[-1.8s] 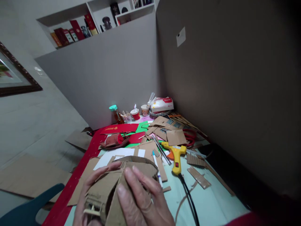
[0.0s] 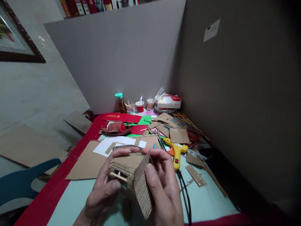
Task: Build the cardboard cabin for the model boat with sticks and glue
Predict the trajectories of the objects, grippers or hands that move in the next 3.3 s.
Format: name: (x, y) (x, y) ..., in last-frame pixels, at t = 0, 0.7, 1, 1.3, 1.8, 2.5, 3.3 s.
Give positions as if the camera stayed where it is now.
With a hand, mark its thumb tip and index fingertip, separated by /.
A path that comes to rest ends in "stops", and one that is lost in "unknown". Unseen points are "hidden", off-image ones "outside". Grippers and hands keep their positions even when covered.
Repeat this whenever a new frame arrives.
cardboard cabin with stick window: (125, 172) (128, 176) (127, 183) (125, 183) (130, 175) (138, 171) (109, 163)
corrugated cardboard wall panel: (143, 185) (144, 188) (146, 192) (144, 190) (151, 176) (160, 169) (147, 168)
left hand: (120, 179)/(126, 154) (125, 184)/(128, 155) (125, 189)/(122, 162) (130, 190)/(123, 163) (133, 182)/(130, 154) (143, 170)/(139, 152) (113, 164)/(110, 150)
right hand: (152, 160)/(149, 156) (155, 169)/(152, 155) (152, 176)/(150, 159) (153, 177)/(148, 158) (162, 169)/(154, 149) (166, 154)/(162, 140) (159, 165)/(163, 167)

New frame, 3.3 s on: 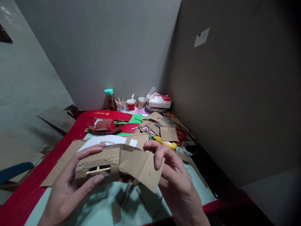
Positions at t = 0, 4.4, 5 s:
cardboard cabin with stick window: (98, 164) (72, 178) (72, 178)
corrugated cardboard wall panel: (141, 167) hidden (118, 165)
red-handled scissors: (181, 136) (174, 131) (172, 176)
right hand: (153, 163)/(157, 165) (173, 135)/(173, 130) (164, 192)/(157, 158)

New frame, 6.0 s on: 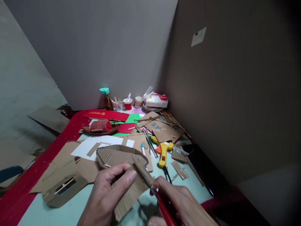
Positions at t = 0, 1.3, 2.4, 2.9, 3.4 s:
corrugated cardboard wall panel: (132, 188) (111, 196) hidden hidden (115, 165)
red-handled scissors: (158, 195) (186, 142) (187, 141) (193, 144) (193, 144)
yellow hot glue gun: (164, 151) (164, 151) (164, 151) (164, 149) (172, 142)
square cardboard scrap: (162, 135) (162, 135) (162, 135) (162, 135) (151, 134)
left hand: (140, 169)/(140, 172) (110, 197)/(111, 202) unknown
right hand: (148, 222)/(148, 199) (190, 145)/(189, 142) (186, 143)/(185, 143) (165, 150)/(165, 143) (175, 145)/(177, 146)

